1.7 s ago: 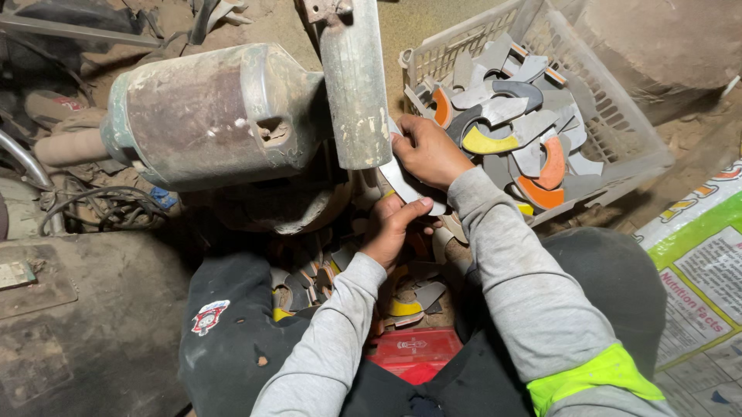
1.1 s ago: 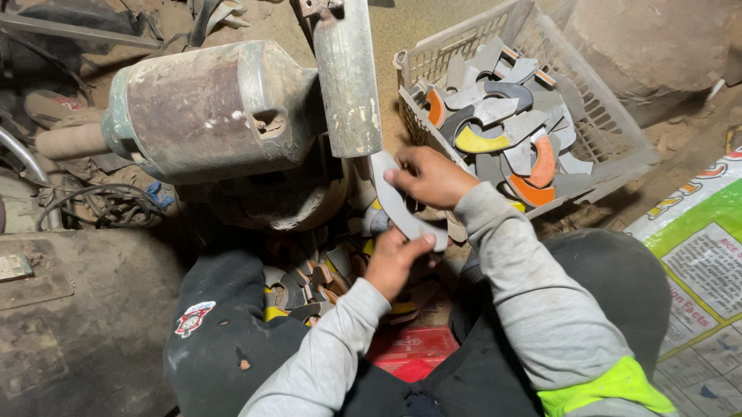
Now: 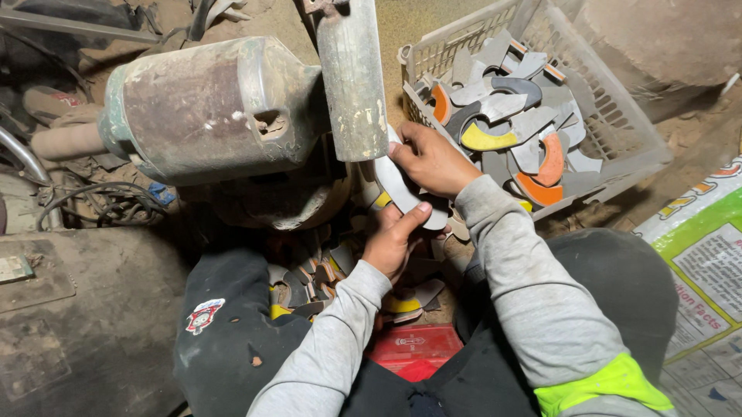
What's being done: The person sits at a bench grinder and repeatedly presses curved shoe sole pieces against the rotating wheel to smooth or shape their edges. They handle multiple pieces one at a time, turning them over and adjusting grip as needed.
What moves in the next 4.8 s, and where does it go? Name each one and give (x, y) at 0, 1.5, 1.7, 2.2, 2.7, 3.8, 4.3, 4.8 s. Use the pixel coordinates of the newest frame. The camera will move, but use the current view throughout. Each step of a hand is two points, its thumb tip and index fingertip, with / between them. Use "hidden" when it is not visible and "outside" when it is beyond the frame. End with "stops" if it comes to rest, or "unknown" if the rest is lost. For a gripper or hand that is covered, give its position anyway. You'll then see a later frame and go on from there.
curved gray shoe sole piece: (397, 188) (405, 218) (404, 215) (418, 176) (423, 180) (422, 182) (419, 180) (415, 185)
left hand: (423, 208)/(435, 207) (414, 235)/(406, 226) (415, 223)/(409, 216) (454, 215)/(456, 229) (453, 203)/(453, 224) (452, 210)/(453, 224) (454, 217)/(455, 232) (453, 227)/(458, 229)
right hand: (389, 148)/(395, 151) (424, 203)/(411, 168) (416, 215)/(414, 213) (401, 147)/(409, 157) (399, 135)/(406, 143) (396, 138)/(407, 147) (398, 146)/(405, 149) (400, 156)/(403, 170)

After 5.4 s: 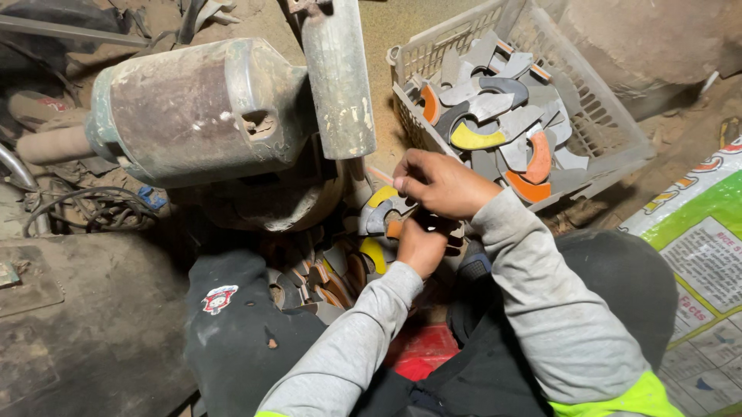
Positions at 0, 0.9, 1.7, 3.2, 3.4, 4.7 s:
curved gray shoe sole piece: (392, 185) (386, 166) (388, 165) (381, 133) (378, 144) (383, 166)
left hand: (450, 224)/(451, 216) (459, 164)/(486, 159) (429, 207)/(440, 202) (391, 187)/(398, 188) (400, 199)/(403, 203) (434, 207)/(441, 212)
right hand: (397, 184)/(402, 181) (391, 159)/(402, 158) (389, 156)/(402, 153) (384, 127)/(387, 124) (383, 141)/(388, 139) (389, 168)/(400, 169)

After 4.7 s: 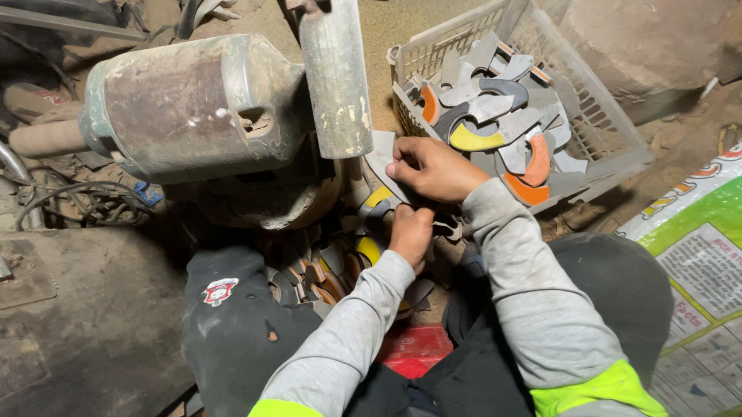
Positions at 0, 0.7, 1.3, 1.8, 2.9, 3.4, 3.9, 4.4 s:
curved gray shoe sole piece: (381, 166) (380, 132) (375, 155) (398, 172) (375, 150) (372, 150) (370, 156) (366, 205)
left hand: (432, 208)/(439, 213) (397, 182)/(407, 185) (420, 205)/(426, 213) (390, 222)/(381, 187) (382, 187)/(375, 174) (378, 185)/(373, 181) (374, 191)/(373, 188) (373, 251)/(368, 234)
right hand: (387, 168)/(398, 170) (377, 126)/(381, 128) (377, 154)/(388, 158) (406, 162)/(400, 169) (382, 162)/(382, 134) (377, 160)/(382, 133) (376, 167)/(381, 139) (375, 225)/(375, 194)

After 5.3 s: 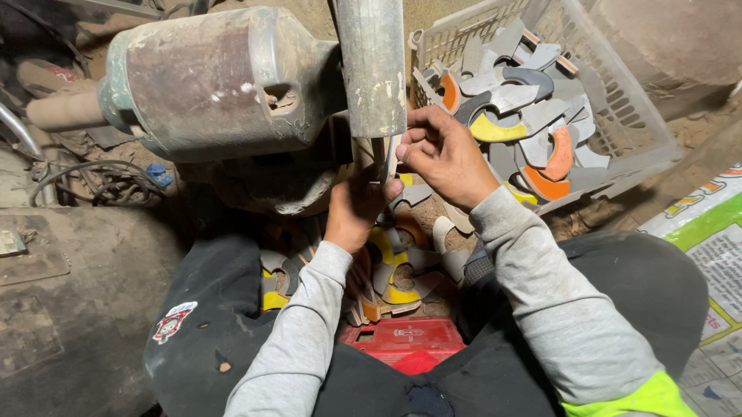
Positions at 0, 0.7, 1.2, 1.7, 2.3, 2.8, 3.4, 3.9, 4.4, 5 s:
curved gray shoe sole piece: (392, 151) (389, 152) (390, 198) (394, 154) (391, 151) (389, 200) (392, 169) (391, 173) (390, 171) (410, 187)
left hand: (399, 185)/(390, 166) (397, 184)/(393, 172) (390, 241)/(375, 210) (401, 199)/(390, 178) (398, 188)/(393, 171) (397, 245)/(387, 219) (398, 223)/(389, 195) (399, 228)/(395, 201) (400, 225)/(397, 205) (395, 231)/(376, 198)
right hand: (401, 151)/(403, 123) (397, 147)/(397, 122) (398, 218)/(392, 196) (405, 162)/(402, 134) (399, 150)/(398, 125) (396, 214)/(392, 191) (400, 191)/(397, 166) (403, 193)/(401, 172) (397, 184)/(400, 169) (422, 200)/(406, 168)

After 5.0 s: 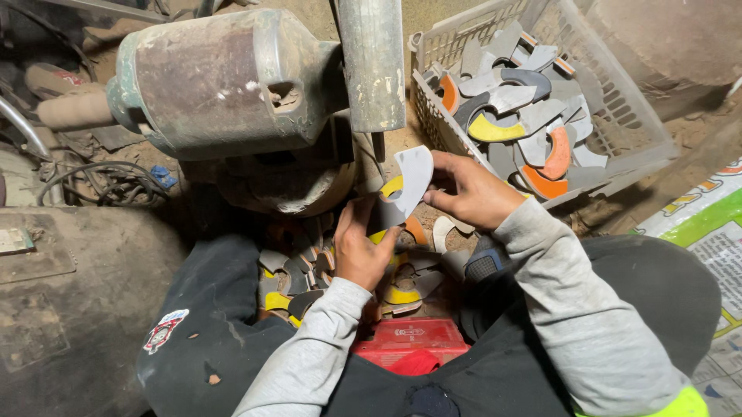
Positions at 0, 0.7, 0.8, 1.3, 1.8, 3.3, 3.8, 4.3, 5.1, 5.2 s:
curved gray shoe sole piece: (410, 185) (393, 153) (392, 154) (391, 153) (415, 180) (399, 164) (391, 161) (394, 163) (389, 173) (388, 179)
left hand: (396, 229)/(377, 197) (402, 188)/(395, 174) (402, 185)/(394, 170) (398, 185)/(395, 175) (411, 233)/(396, 203) (401, 210)/(378, 179) (400, 194)/(394, 172) (401, 211)/(385, 184) (395, 199)/(394, 181) (394, 208)/(394, 197)
right hand: (422, 198)/(406, 167) (403, 161)/(402, 127) (401, 159)/(400, 127) (399, 157)/(397, 128) (435, 177)/(422, 142) (402, 175)/(404, 151) (399, 148)/(401, 127) (396, 177)/(397, 151) (395, 160)/(397, 139) (393, 168)/(399, 152)

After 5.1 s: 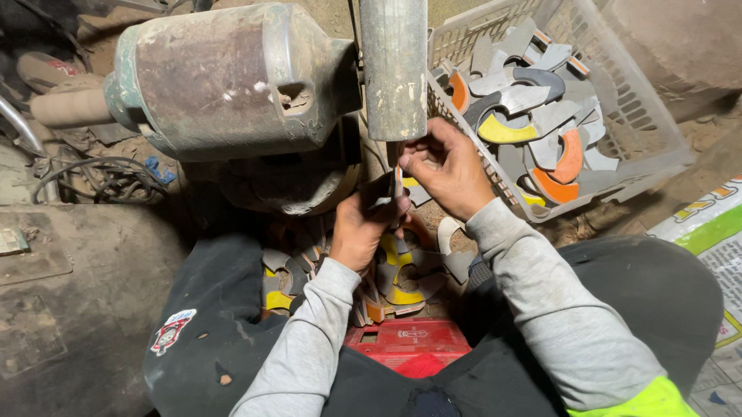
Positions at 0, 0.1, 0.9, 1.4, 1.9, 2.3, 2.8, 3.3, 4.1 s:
curved gray shoe sole piece: (398, 176) (396, 182) (400, 167) (394, 203) (401, 168) (398, 209) (400, 192) (401, 180) (404, 178)
left hand: (404, 202)/(402, 184) (402, 212)/(402, 200) (408, 201)/(401, 186) (407, 242)/(392, 224) (411, 206)/(402, 189) (410, 240)/(405, 228) (406, 216)/(407, 209) (415, 227)/(396, 208) (412, 221)/(383, 192)
right hand: (404, 162)/(407, 141) (402, 171)/(408, 154) (408, 153)/(410, 132) (401, 208)/(396, 189) (409, 161)/(410, 136) (405, 199)/(404, 182) (404, 171)/(406, 158) (412, 183)/(408, 162) (425, 184)/(417, 162)

